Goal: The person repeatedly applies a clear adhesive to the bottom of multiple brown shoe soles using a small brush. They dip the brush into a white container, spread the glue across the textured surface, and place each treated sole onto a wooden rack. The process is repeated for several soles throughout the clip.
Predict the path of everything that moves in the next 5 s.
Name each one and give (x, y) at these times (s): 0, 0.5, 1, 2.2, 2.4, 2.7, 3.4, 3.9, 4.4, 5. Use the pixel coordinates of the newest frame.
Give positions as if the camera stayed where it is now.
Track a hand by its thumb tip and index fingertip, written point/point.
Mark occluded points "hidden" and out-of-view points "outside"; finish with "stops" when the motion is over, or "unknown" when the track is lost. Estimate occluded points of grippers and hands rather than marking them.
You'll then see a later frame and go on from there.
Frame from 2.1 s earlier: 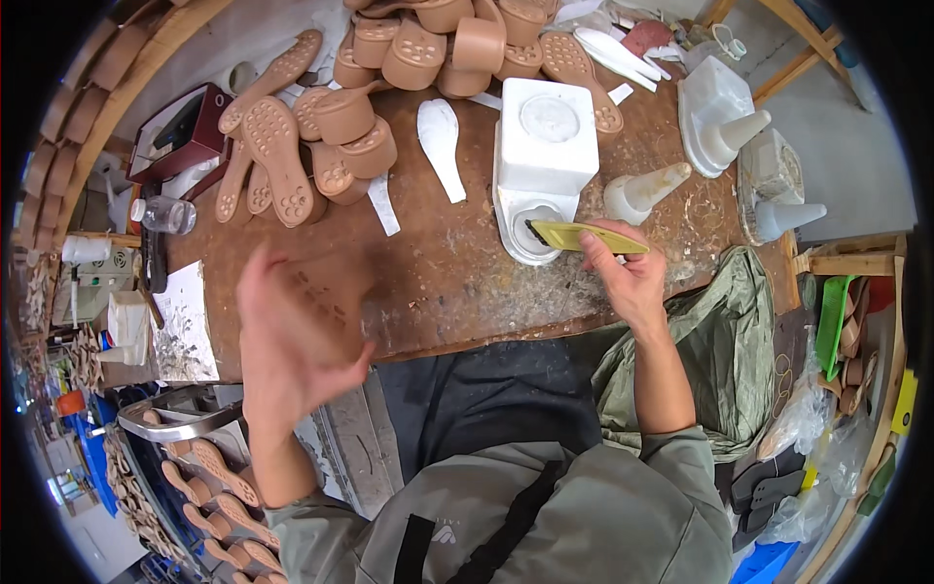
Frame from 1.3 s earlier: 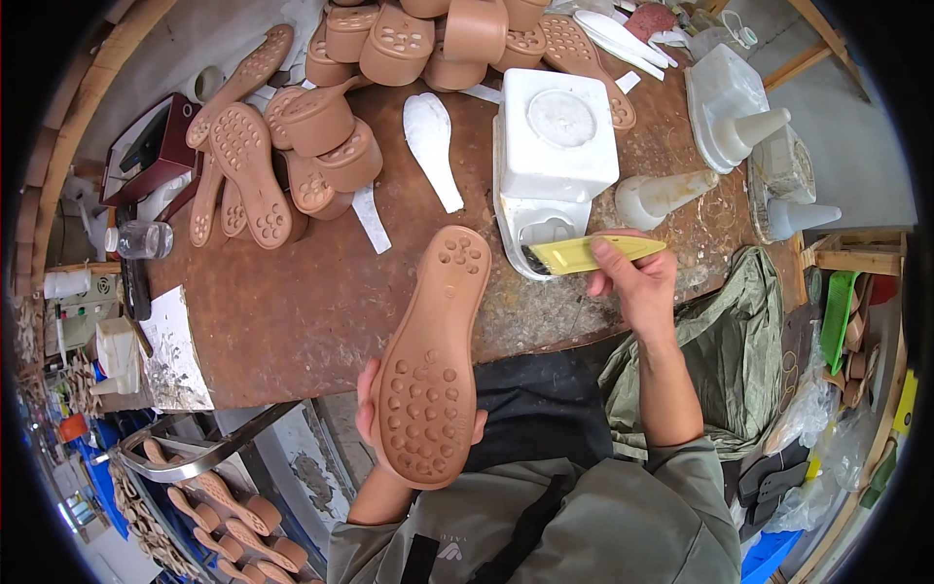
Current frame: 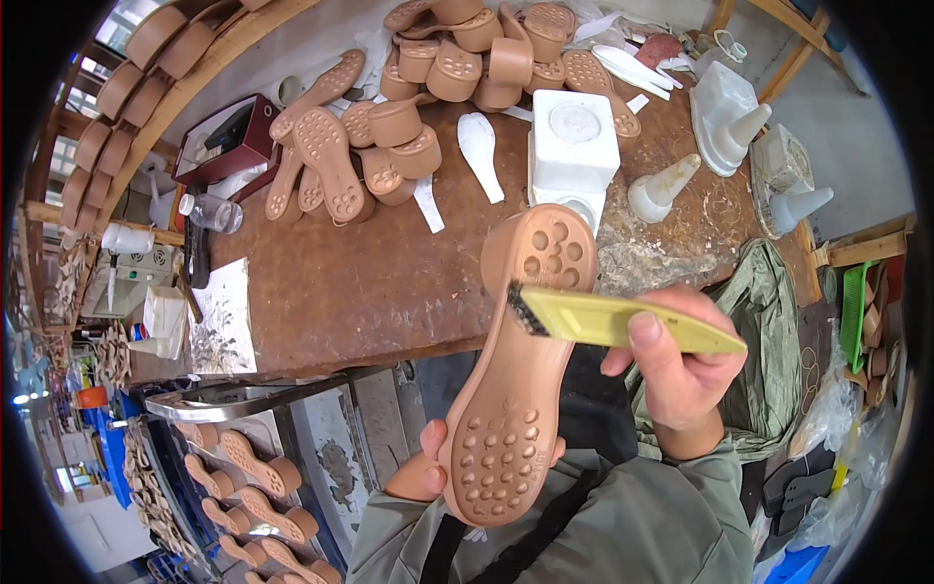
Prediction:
brown heeled shoe sole: (518, 368) (519, 369) (508, 388) (486, 315) (469, 274) (459, 273) (482, 276) (484, 353) (496, 421) (519, 474)
yellow-green glue brush: (625, 321) (589, 407) (557, 454) (609, 343) (623, 231) (600, 236) (570, 321) (523, 446) (517, 519) (539, 543)
left hand: (441, 388)/(519, 379) (420, 410)/(516, 386) (394, 463)/(457, 380) (473, 385)/(444, 302) (511, 328)/(418, 279) (500, 329)/(400, 292) (481, 354)/(423, 280) (409, 439)/(433, 332) (553, 470)/(400, 445) (523, 537)/(471, 442)
right hand: (633, 324)/(632, 300) (586, 411)/(599, 387) (556, 459)/(564, 439) (615, 349)/(614, 332) (622, 233)/(619, 225) (598, 238)/(599, 228) (581, 312)/(580, 300) (527, 450)/(527, 431) (525, 525)/(520, 512) (548, 539)/(532, 541)

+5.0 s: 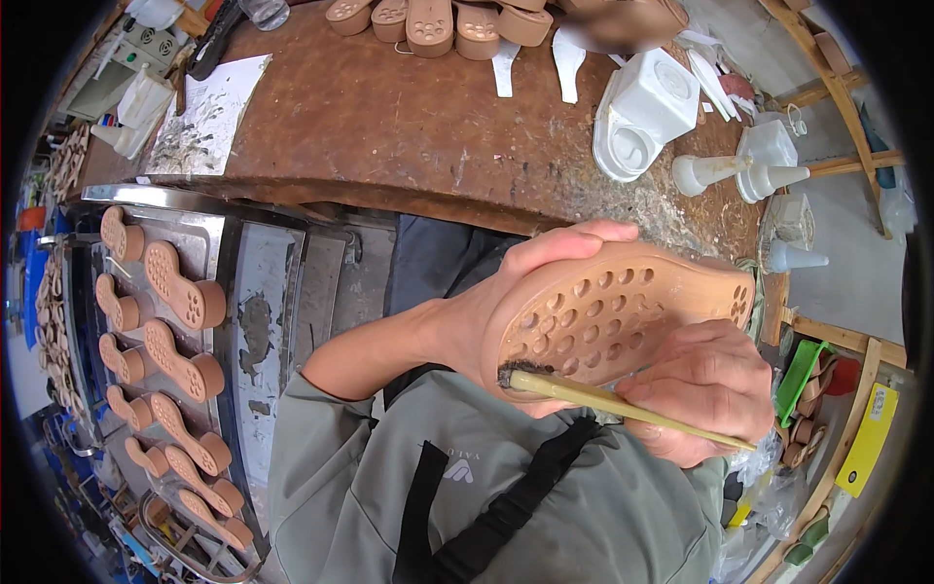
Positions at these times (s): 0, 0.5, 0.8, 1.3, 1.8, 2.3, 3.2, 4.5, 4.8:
brown heeled shoe sole: (613, 310) (612, 321) (619, 322) (564, 242) (574, 246) (575, 246) (545, 261) (599, 195) (616, 206)
yellow-green glue brush: (625, 404) (640, 393) (657, 386) (669, 216) (640, 243) (626, 306) (690, 191) (662, 171) (692, 180)
left hand: (552, 420)/(596, 238) (554, 422)/(617, 249) (565, 409)/(631, 253) (479, 168)/(584, 143) (476, 163)/(610, 154) (455, 160)/(616, 161) (494, 240)/(568, 247) (576, 183)/(602, 202) (589, 209)/(614, 221)
right hand: (620, 409)/(638, 389) (644, 397)/(652, 382) (672, 390)/(670, 379) (668, 221)/(676, 201) (640, 253)/(656, 226) (624, 319)/(647, 289) (696, 192)/(692, 186) (667, 171)/(663, 160) (695, 186)/(698, 172)

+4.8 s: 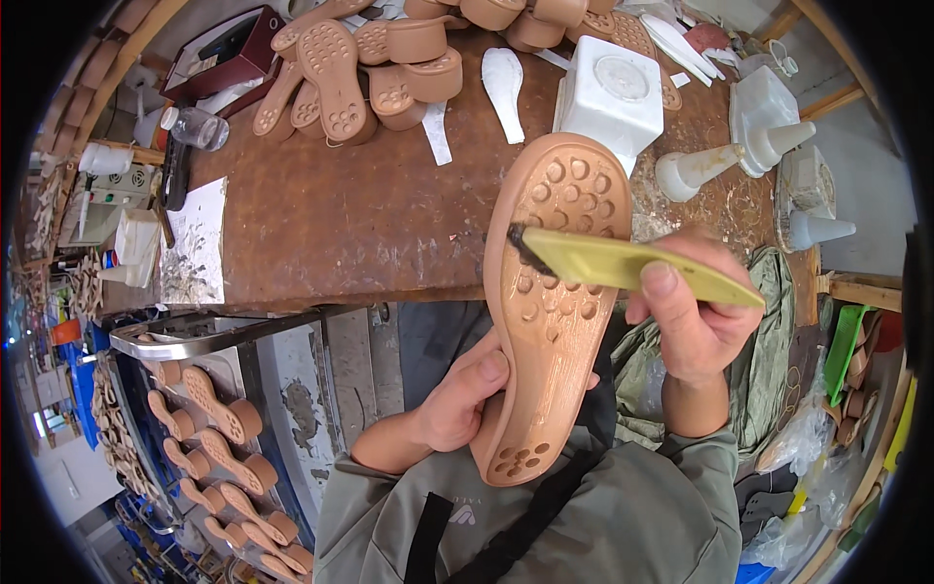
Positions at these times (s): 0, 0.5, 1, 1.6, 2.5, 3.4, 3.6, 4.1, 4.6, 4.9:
brown heeled shoe sole: (552, 310) (555, 335) (536, 329) (520, 328) (564, 410) (514, 453) (524, 439) (539, 361) (473, 289) (444, 299)
yellow-green glue brush: (635, 266) (630, 382) (611, 452) (557, 535) (537, 546) (593, 491) (620, 466) (644, 373) (653, 272) (678, 242)
left hand: (501, 347)/(565, 310) (500, 396)/(572, 341) (477, 394)/(549, 324) (440, 363)/(530, 321) (531, 383)/(584, 397) (538, 406)/(586, 422) (527, 409)/(579, 412) (486, 396)/(551, 341) (418, 279)/(492, 275) (451, 402)/(408, 318)
right hand: (638, 275)/(643, 249) (633, 386)/(643, 367) (612, 457)/(621, 440) (557, 535)/(563, 528) (540, 551)/(531, 538) (591, 498)/(571, 497) (625, 480)/(605, 472) (642, 380)/(637, 357) (661, 278)/(648, 269) (692, 243)/(676, 238)

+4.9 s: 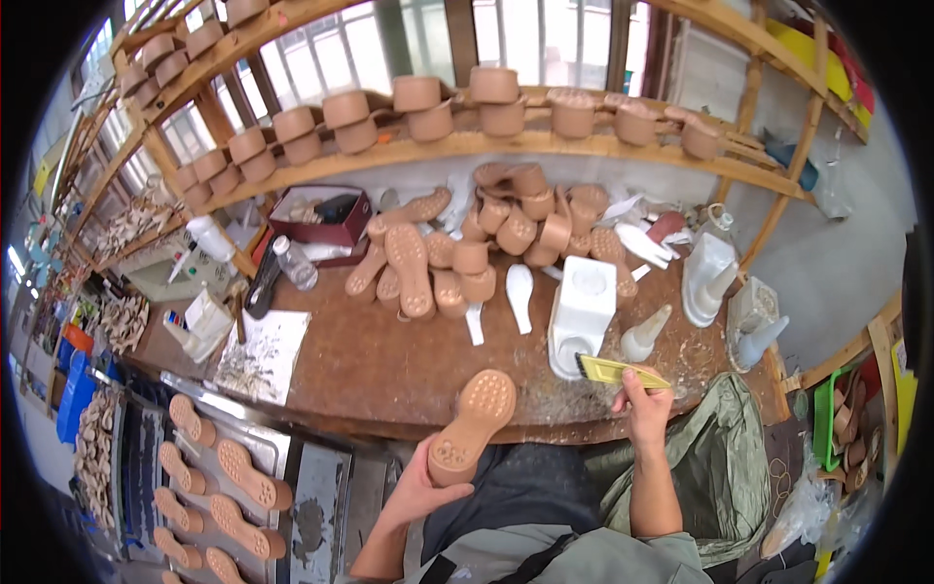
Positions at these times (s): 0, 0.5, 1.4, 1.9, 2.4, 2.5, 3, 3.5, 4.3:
brown heeled shoe sole: (473, 425) (571, 91) hidden hidden hidden hidden hidden (566, 87) (566, 87)
yellow-green glue brush: (622, 374) (647, 371) (689, 390) (667, 318) (710, 332) (721, 351) (690, 392) (675, 383) hidden
white plastic glue container: (582, 314) (582, 314) (579, 322) (594, 351) (616, 388) (575, 355) (575, 321) (577, 310) (577, 310)
brown heeled shoe sole: (410, 269) (410, 269) (410, 269) (410, 269) (410, 269) (410, 269) (410, 269) (406, 268) (458, 333)
glue-stained plastic cone cap: (644, 336) (644, 336) (644, 336) (644, 329) (678, 337) stops
left hand: (471, 489)/(447, 434) (588, 129)/(551, 91) (574, 323)/(608, 272) (577, 341)/(552, 292) (590, 370)/(594, 358) (554, 337)/(568, 334) (568, 323)/(607, 280) (407, 278)/(388, 273) (466, 345)/(458, 327)
right hand: (629, 371)/(622, 373) (654, 368)/(644, 371) (704, 381)/(694, 376) (645, 319)/(661, 315) (688, 331)/(704, 324) (695, 344)/(708, 337) (672, 375)/(681, 361) (666, 363)/(666, 354) (511, 410)/(539, 347)

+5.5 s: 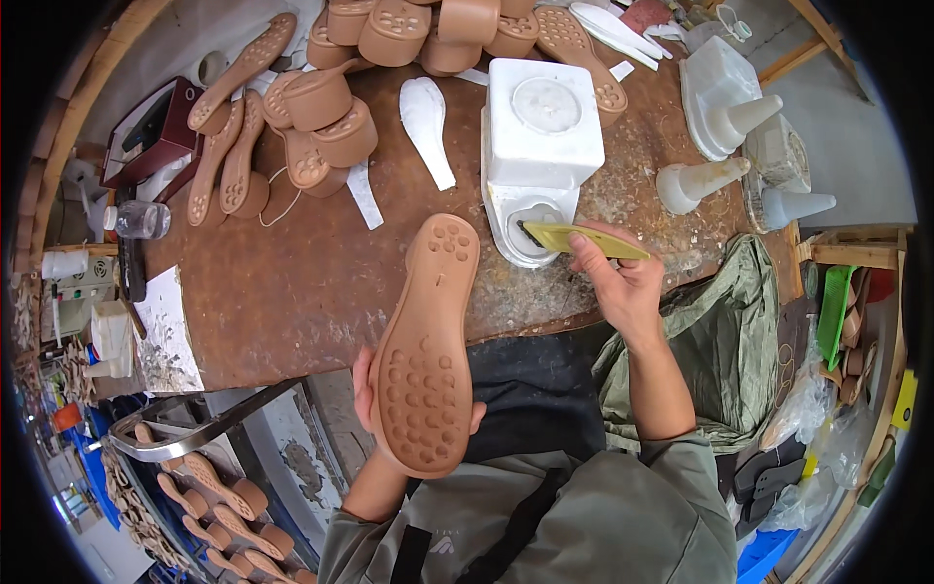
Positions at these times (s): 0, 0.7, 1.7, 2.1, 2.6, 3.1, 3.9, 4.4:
yellow-green glue brush: (584, 241) (575, 245) (603, 352) (614, 412) (629, 431) (565, 496) (510, 558) (570, 449)
brown heeled shoe sole: (429, 347) (440, 345) (466, 430) (472, 461) (474, 488) (459, 506) (398, 579) outside
left hand: (475, 418)/(412, 351) (499, 415)/(445, 356) (351, 457)/(468, 422) (355, 479)/(480, 444) (363, 495)/(490, 460) (358, 503)/(492, 454) (340, 523)/(395, 464) (337, 493)/(445, 461)
right hand: (577, 241)/(575, 227) (565, 241)/(561, 234) (611, 345)/(602, 315) (619, 411)/(612, 386) (640, 432)/(642, 398) (553, 498)/(565, 478) (503, 553)/(503, 551) (572, 453)/(573, 433)

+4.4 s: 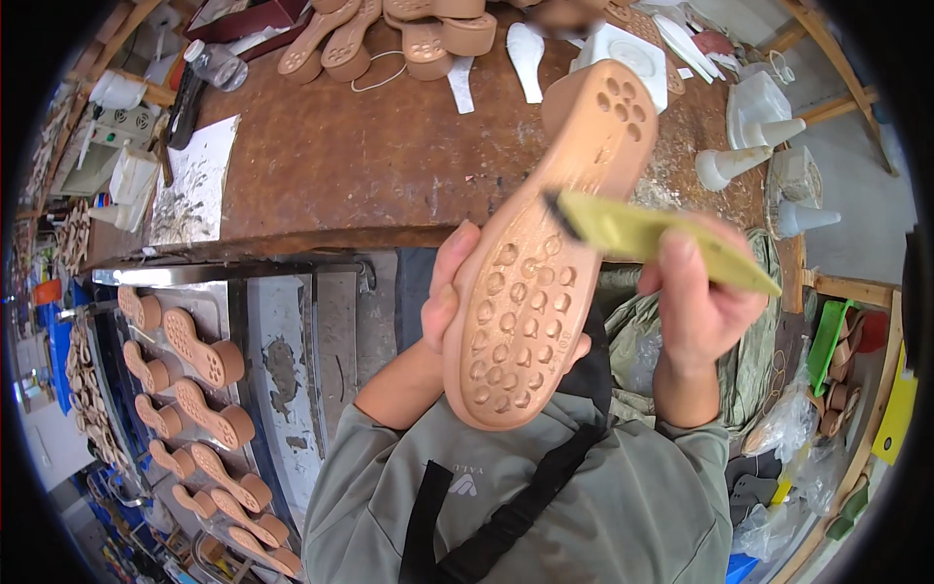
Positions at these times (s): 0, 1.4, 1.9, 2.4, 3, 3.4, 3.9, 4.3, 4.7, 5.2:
yellow-green glue brush: (660, 239) (653, 181) (607, 257) (570, 386) (582, 433) (602, 437) (622, 426) (655, 348) (596, 236) (572, 305)
brown heeled shoe sole: (546, 248) (512, 162) (565, 189) (554, 248) (579, 316) (583, 339) (586, 343) (569, 319) (512, 291) (518, 294)
left hand: (409, 257)/(553, 226) (537, 233)/(492, 153) (478, 217)/(548, 186) (568, 367)/(435, 235) (555, 422)/(508, 255) (545, 445)/(548, 267) (543, 448)/(574, 277) (544, 399)/(562, 227) (377, 255)/(515, 174) (385, 234)/(551, 176)
right hand: (662, 243)/(664, 222) (660, 170)/(649, 167) (601, 261)/(607, 233) (561, 394)/(577, 361) (571, 436)/(581, 418) (591, 440)/(597, 425) (627, 423)/(622, 415) (669, 345)/(668, 330) (587, 237)/(594, 211) (564, 311)/(575, 280)

